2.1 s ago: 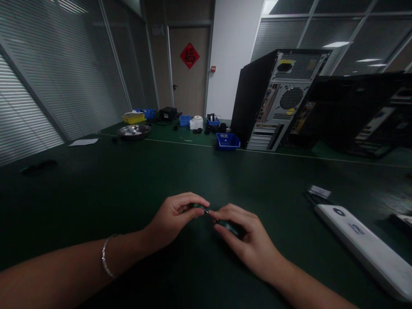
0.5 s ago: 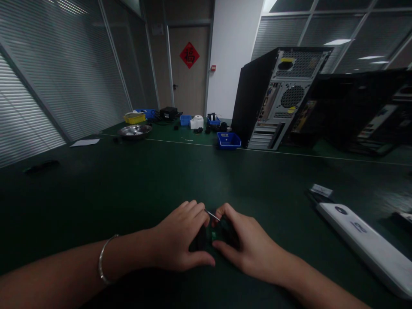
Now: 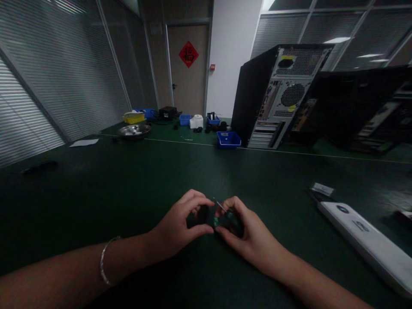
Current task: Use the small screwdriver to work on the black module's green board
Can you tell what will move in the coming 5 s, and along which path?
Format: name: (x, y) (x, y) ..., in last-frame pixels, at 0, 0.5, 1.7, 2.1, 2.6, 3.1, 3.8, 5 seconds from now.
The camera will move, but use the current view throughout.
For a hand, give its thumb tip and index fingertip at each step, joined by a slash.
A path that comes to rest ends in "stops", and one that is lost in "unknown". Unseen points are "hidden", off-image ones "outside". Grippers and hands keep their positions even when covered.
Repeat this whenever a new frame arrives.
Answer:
small green-handled screwdriver: (229, 215) (230, 224) (229, 223) (228, 226) (229, 219) (225, 222) (226, 224) (228, 221)
small black module: (203, 215) (208, 224) (203, 208) (203, 210) (202, 205) (202, 206) (201, 209) (202, 204)
tiny green circuit board: (216, 222) (213, 226) hidden hidden (200, 206) (201, 205) (202, 208) (200, 203)
left hand: (213, 232)/(215, 210) (220, 253)/(216, 219) (206, 204)/(211, 201) (207, 206)/(211, 206) (209, 212)/(214, 199) (206, 209)/(211, 204) (209, 213)/(214, 208) (208, 210)/(211, 203)
right hand: (220, 229)/(220, 217) (218, 233)/(220, 224) (223, 227)/(220, 226) (223, 231)/(218, 229) (222, 224)/(215, 209) (220, 225)/(208, 211) (220, 226)/(208, 213) (220, 226)/(212, 208)

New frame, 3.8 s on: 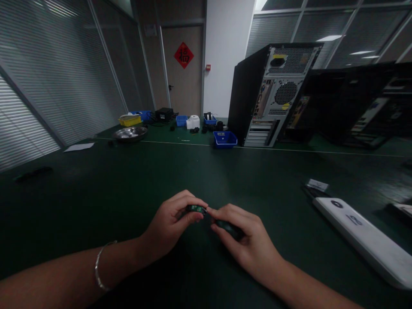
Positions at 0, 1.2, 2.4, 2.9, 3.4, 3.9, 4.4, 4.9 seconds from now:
small green-handled screwdriver: (221, 224) (222, 221) (221, 222) (221, 223) (220, 223) (220, 223) (223, 218) (228, 212)
small black module: (196, 209) (197, 205) (196, 204) (195, 208) (195, 206) (194, 204) (196, 230) (200, 229)
tiny green circuit board: (196, 209) (194, 204) (195, 203) (196, 208) (195, 206) (192, 202) (206, 209) (218, 216)
left hand: (204, 214)/(209, 208) (202, 211)/(206, 204) (200, 209)/(206, 202) (203, 213)/(209, 207) (202, 211)/(207, 206) (199, 203)/(205, 203) (210, 236)/(215, 242) (217, 253)/(207, 222)
right hand: (215, 226)/(202, 214) (215, 226)/(206, 209) (215, 226)/(204, 210) (214, 226)/(203, 212) (212, 228)/(202, 214) (212, 227)/(202, 215) (216, 220)/(208, 213) (226, 221)/(219, 212)

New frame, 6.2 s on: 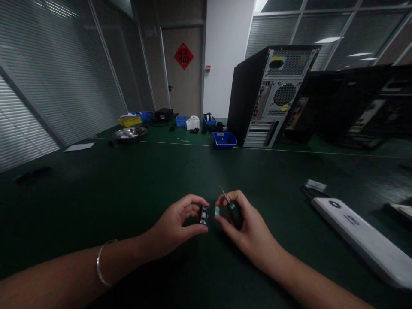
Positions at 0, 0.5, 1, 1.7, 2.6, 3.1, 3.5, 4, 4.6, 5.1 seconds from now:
small green-handled screwdriver: (232, 207) (229, 217) (230, 217) (223, 223) (235, 209) (230, 221) (226, 225) (226, 226) (227, 222) (222, 221)
small black module: (203, 215) (202, 218) (196, 215) (192, 203) (202, 213) (204, 223) (205, 223) (204, 216) (199, 214) (200, 211)
tiny green circuit board: (218, 211) (210, 220) (212, 220) (218, 246) (215, 213) (209, 225) (209, 225) hidden hidden hidden
left hand: (209, 231)/(210, 208) (212, 229)/(215, 216) (209, 219)/(208, 225) (191, 211)/(204, 192) (210, 228)/(208, 203) (214, 239)/(207, 215) (215, 242)/(207, 215) (211, 222)/(211, 205) (207, 214)/(213, 208) (202, 209)/(214, 202)
right hand: (220, 218)/(221, 208) (216, 227)/(218, 219) (217, 225)/(216, 218) (222, 231)/(214, 228) (217, 219)/(222, 210) (212, 233)/(217, 224) (213, 234)/(215, 228) (213, 233)/(213, 227) (217, 226)/(214, 225) (215, 226)/(210, 220)

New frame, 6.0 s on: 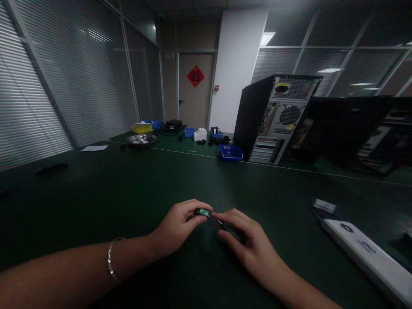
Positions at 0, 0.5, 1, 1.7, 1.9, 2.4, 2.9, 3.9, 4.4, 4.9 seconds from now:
small green-handled screwdriver: (227, 227) (229, 232) (227, 233) (236, 228) (230, 227) (229, 230) (226, 232) (232, 225) (230, 227) (231, 235)
small black module: (203, 213) (205, 216) (205, 219) (205, 226) (204, 224) (206, 218) (206, 222) (206, 213) (203, 213) (206, 220)
tiny green circuit board: (203, 212) (206, 215) (204, 217) (204, 224) (204, 226) (206, 219) (208, 223) (205, 211) (202, 213) (207, 220)
left hand: (208, 218)/(215, 212) (211, 223)/(216, 215) (213, 224)/(217, 215) (214, 233)/(210, 217) (214, 239)/(209, 222) (206, 222)/(217, 213) (210, 228)/(216, 216) (210, 213)/(214, 210) (209, 220)/(210, 210) (212, 229)/(215, 219)
right hand: (221, 232)/(210, 217) (222, 236)/(211, 219) (222, 236)/(210, 222) (230, 232)/(222, 216) (227, 233)/(218, 217) (227, 236)/(214, 221) (223, 235)/(210, 223) (228, 228)/(219, 216) (228, 233)/(217, 218) (227, 239)/(213, 225)

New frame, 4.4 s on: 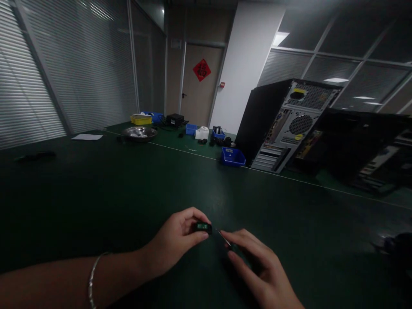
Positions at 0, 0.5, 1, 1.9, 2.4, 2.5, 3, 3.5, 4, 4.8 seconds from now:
small green-handled screwdriver: (234, 249) (234, 259) (234, 260) (234, 262) (232, 265) (232, 264) (237, 254) (236, 258) stops
small black module: (203, 227) (206, 236) (207, 237) (209, 237) (211, 235) (212, 234) (211, 231) (208, 232) (209, 241) (213, 246)
tiny green circuit board: (202, 227) (207, 236) (208, 236) (208, 236) (209, 232) (209, 231) (209, 228) (207, 231) (209, 240) (213, 244)
left hand: (209, 237)/(210, 225) (212, 248)/(216, 236) (217, 249)/(219, 238) (217, 248)/(220, 239) (218, 244)/(211, 223) (216, 239)/(210, 225) (211, 224)/(218, 222) (216, 240)/(220, 232) (215, 248)/(223, 242) (219, 252)/(223, 233)
right hand: (230, 255)/(219, 237) (229, 263)/(214, 246) (231, 265)/(218, 244) (231, 268)/(217, 251) (231, 275)/(218, 243) (230, 274)/(218, 240) (234, 263)/(224, 243) (234, 265)/(223, 245) (233, 270)/(220, 251) (233, 269)/(225, 247)

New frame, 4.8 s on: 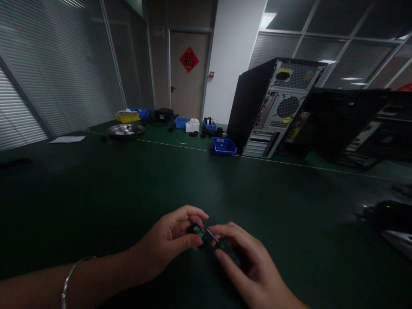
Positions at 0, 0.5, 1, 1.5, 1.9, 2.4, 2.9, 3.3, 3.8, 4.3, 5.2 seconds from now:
small green-handled screwdriver: (223, 245) (223, 247) (223, 246) (227, 241) (226, 246) (237, 244) (236, 263) (235, 265) (227, 280) (225, 283) (222, 288)
small black module: (199, 235) (201, 241) (197, 240) (197, 254) (196, 254) (205, 244) (205, 255) stops
tiny green circuit board: (198, 233) (201, 241) (201, 243) (216, 250) (213, 254) (217, 244) (210, 257) (210, 257) hidden hidden hidden
left hand: (204, 240)/(208, 221) (208, 256)/(204, 234) (205, 254)/(205, 244) (212, 279)/(201, 248) (205, 275)/(202, 251) (208, 270)/(210, 237) (211, 290)/(211, 245) (212, 283)/(211, 243) (213, 268)/(207, 251) (215, 271)/(208, 247) (215, 272)/(207, 247)
right hand: (220, 255)/(210, 234) (218, 255)/(209, 245) (219, 253)/(209, 243) (223, 244)/(216, 238) (222, 266)/(218, 249) (221, 254)/(227, 242) (217, 270)/(226, 264) (219, 268)/(223, 265) (212, 272)/(216, 281) (209, 274)/(215, 285) (208, 280)/(211, 288)

